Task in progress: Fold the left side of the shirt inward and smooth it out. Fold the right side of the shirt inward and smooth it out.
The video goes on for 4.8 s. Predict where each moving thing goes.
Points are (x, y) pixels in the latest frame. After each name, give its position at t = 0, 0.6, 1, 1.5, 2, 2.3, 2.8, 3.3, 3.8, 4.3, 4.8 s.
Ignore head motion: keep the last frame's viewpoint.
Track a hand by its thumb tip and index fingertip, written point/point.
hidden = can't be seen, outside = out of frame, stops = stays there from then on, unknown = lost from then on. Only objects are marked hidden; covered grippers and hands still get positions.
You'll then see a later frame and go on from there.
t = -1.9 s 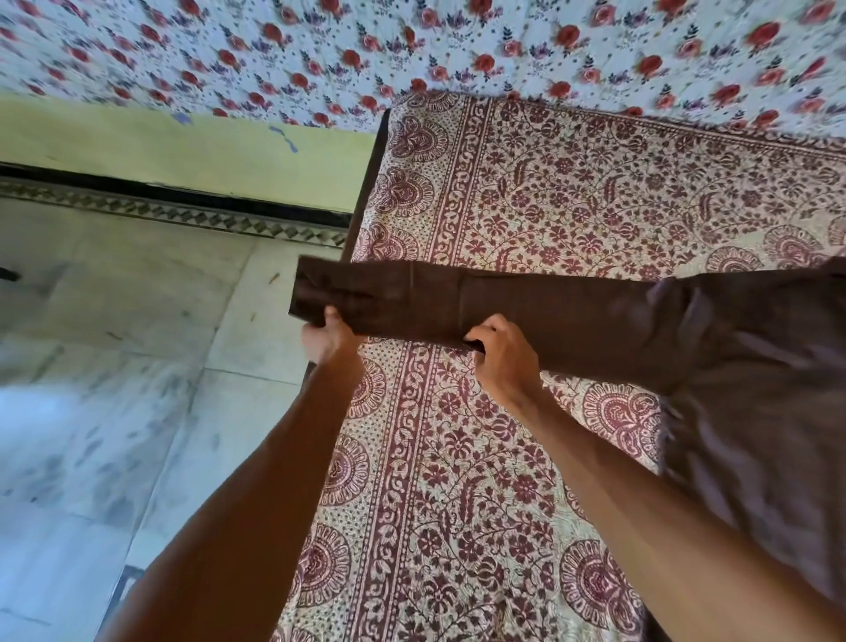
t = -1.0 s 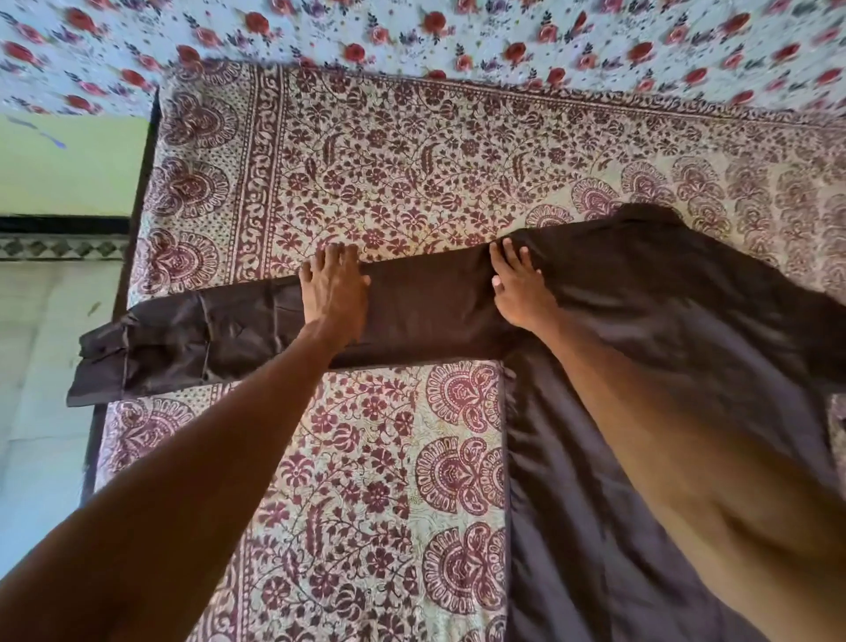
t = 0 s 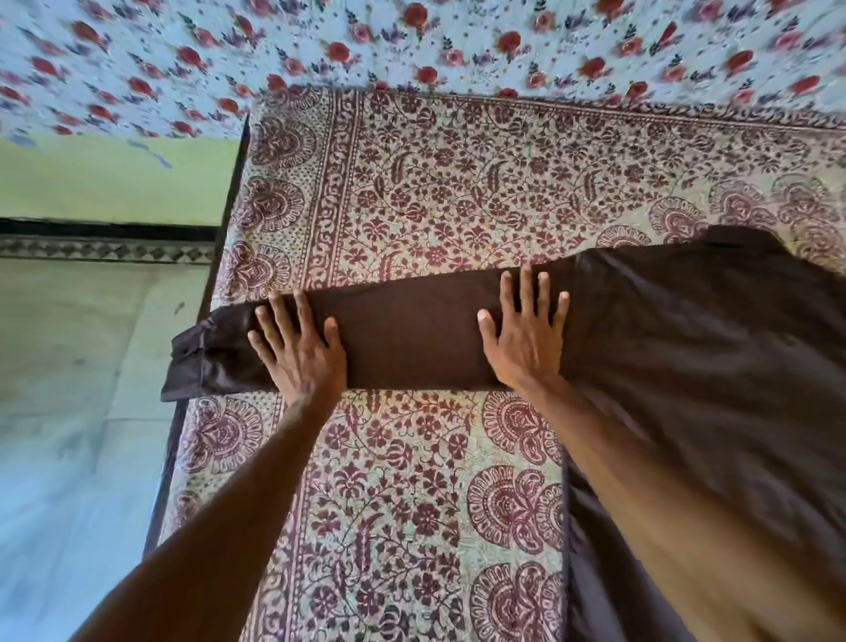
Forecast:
dark brown long-sleeved shirt: (714, 390) (700, 426) (700, 426) (838, 573) (842, 603) (815, 584) outside outside outside outside outside
left hand: (327, 319)/(293, 294) (300, 367)/(282, 323) (536, 469)/(541, 415) (569, 503)/(581, 457) outside outside outside outside outside outside outside
right hand: (485, 314)/(510, 280) (421, 368)/(430, 338) (597, 432)/(619, 393) (616, 629)/(617, 552) outside outside outside outside outside outside outside

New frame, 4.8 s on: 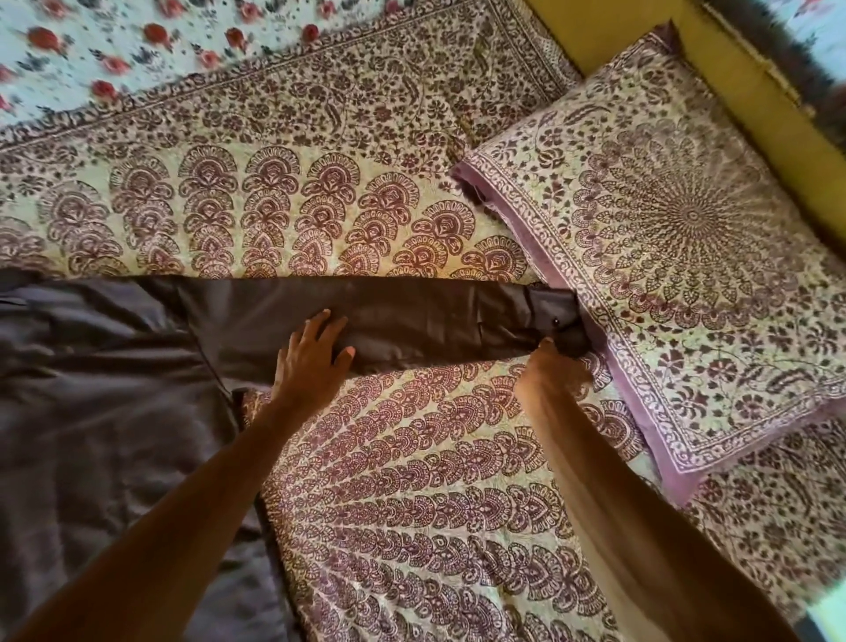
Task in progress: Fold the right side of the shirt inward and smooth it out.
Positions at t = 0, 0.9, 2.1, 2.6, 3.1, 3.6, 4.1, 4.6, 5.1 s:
dark brown long-sleeved shirt: (106, 430) (31, 453) (30, 479) (97, 509) outside outside outside outside outside
left hand: (350, 349)/(342, 315) (190, 370)/(171, 314) (265, 342)/(283, 315) (179, 304)/(182, 259) unknown
right hand: (546, 343)/(569, 365) (325, 326)/(348, 285) (372, 368)/(377, 369) (221, 409)/(239, 420) (51, 481)/(78, 464) outside/(16, 493) outside outside outside

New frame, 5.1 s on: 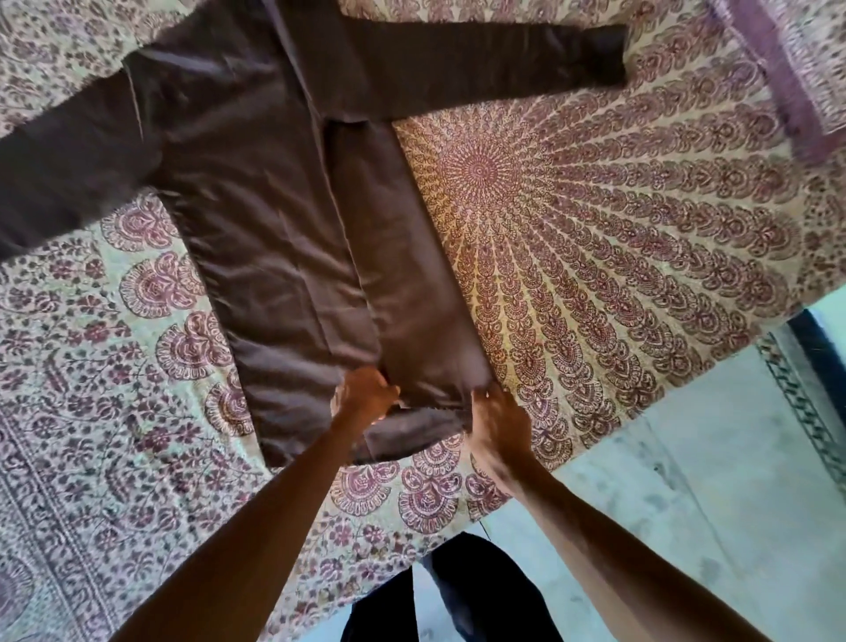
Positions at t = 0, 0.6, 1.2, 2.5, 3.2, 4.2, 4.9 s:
dark brown long-sleeved shirt: (317, 225) (296, 174) (293, 137) (345, 232) (338, 234) (325, 224) (311, 205)
left hand: (399, 387)/(390, 394) (394, 152)/(397, 130) (350, 121)/(355, 112) (345, 162)/(352, 173) (324, 212)/(310, 213) (293, 112)/(293, 119) (276, 107)/(272, 93)
right hand: (468, 422)/(476, 395) (510, 148)/(516, 132) (557, 104)/(569, 94) (391, 316)/(398, 326) (442, 317)/(450, 310) (386, 194)/(380, 158) (319, 84)/(317, 36)

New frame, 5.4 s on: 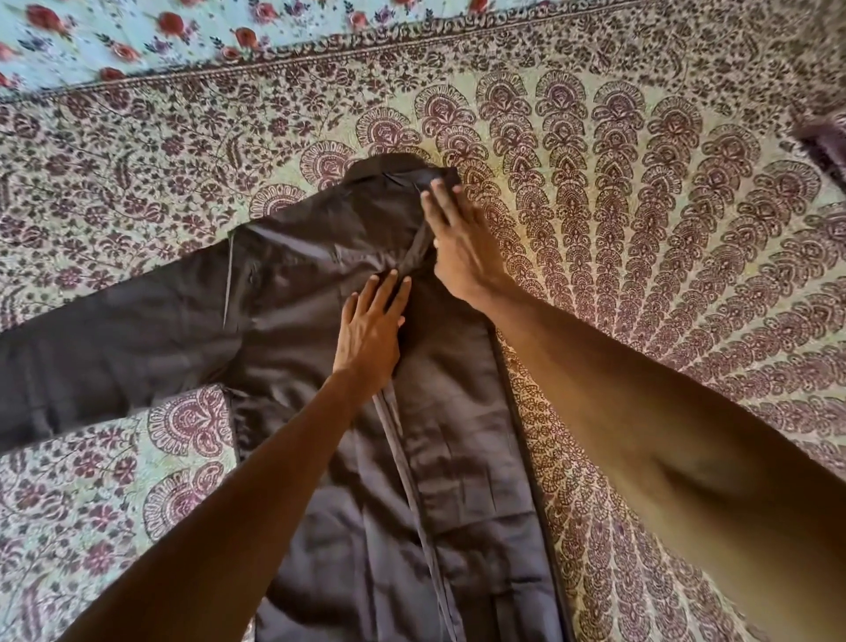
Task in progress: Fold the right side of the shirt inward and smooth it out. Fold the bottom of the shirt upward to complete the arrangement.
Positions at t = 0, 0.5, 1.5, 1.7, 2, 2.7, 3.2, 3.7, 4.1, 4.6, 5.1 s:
dark brown long-sleeved shirt: (397, 410) (396, 417) (398, 492) (384, 496) (384, 496) (374, 411) (423, 397) (418, 408) (423, 422) (438, 461) (428, 507)
left hand: (396, 319)/(402, 278) (394, 321)/(407, 277) outside/(434, 641) (332, 606)/(355, 578) (209, 446)/(230, 429) (197, 276)/(164, 241) (306, 197)/(311, 208) (388, 210)/(385, 217) (391, 322)/(385, 296) (388, 623)/(389, 612) outside
right hand: (441, 251)/(434, 195) (447, 256)/(466, 216) outside outside (276, 546)/(290, 542) (225, 420)/(235, 420) (365, 386)/(366, 382) (445, 381)/(446, 378) (425, 436)/(456, 418) (428, 610)/(455, 607) outside

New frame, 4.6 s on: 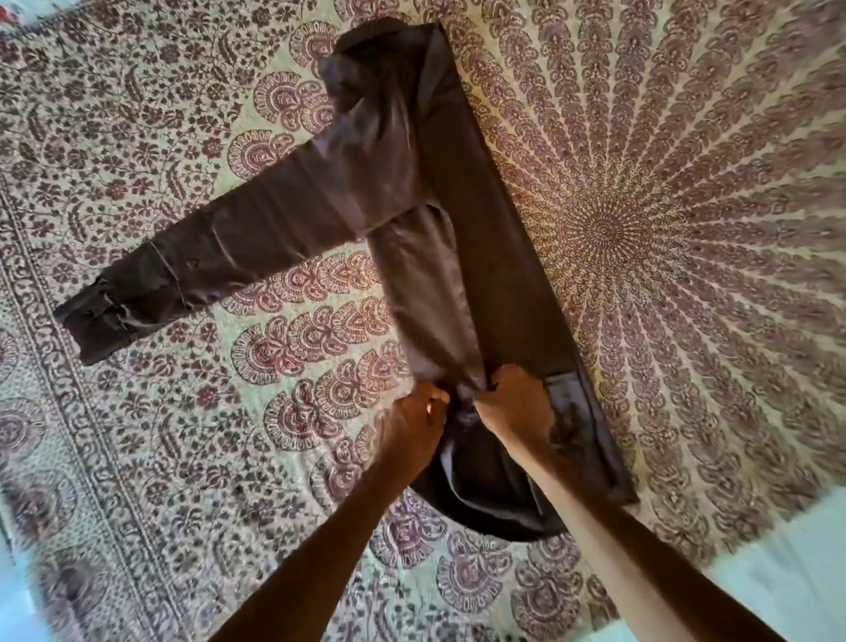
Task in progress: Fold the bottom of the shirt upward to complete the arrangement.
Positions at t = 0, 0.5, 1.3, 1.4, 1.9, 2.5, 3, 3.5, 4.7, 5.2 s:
dark brown long-sleeved shirt: (463, 278) (460, 308) (478, 318) (478, 320) (460, 296) (383, 233) (430, 297) (478, 326) (457, 303) (446, 263)
left hand: (443, 397)/(442, 398) (474, 534)/(467, 479) (502, 541)/(492, 544) (483, 512)/(478, 510) (280, 326)/(289, 324) (150, 283)/(150, 292) (262, 336)/(277, 348) (471, 460)/(476, 471) (418, 302)/(408, 308) (344, 148)/(341, 160)
right hand: (473, 387)/(495, 388) (515, 412)/(517, 421) (542, 485)/(566, 493) (550, 465)/(578, 465) (367, 335)/(373, 353) (179, 291)/(187, 296) (322, 330)/(326, 339) (520, 428)/(521, 434) (457, 294)/(466, 308) (451, 162)/(463, 176)

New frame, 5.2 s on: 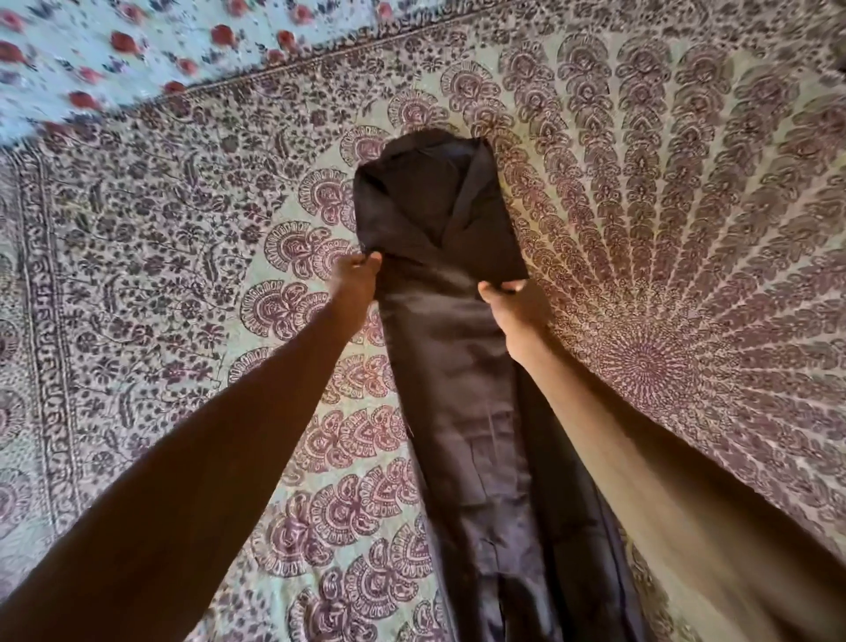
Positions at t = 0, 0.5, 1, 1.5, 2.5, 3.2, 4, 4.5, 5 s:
dark brown long-sleeved shirt: (469, 377) (463, 350) (462, 337) (458, 332) (461, 341) (456, 346) (457, 336) (463, 353) (466, 363)
left hand: (378, 253)/(374, 262) (358, 193)/(375, 180) (354, 172)/(357, 177) (340, 171)/(350, 164) (352, 181)/(369, 176) (345, 181)/(332, 171) (344, 178)/(345, 166) (356, 212)/(339, 190) (363, 214)/(332, 183)
right hand: (485, 279)/(496, 291) (435, 238)/(442, 239) (436, 212)/(444, 223) (439, 221)/(452, 233) (455, 241)/(471, 251) (430, 259)/(434, 235) (443, 237)/(453, 224) (414, 296)/(421, 255) (424, 333)/(436, 286)

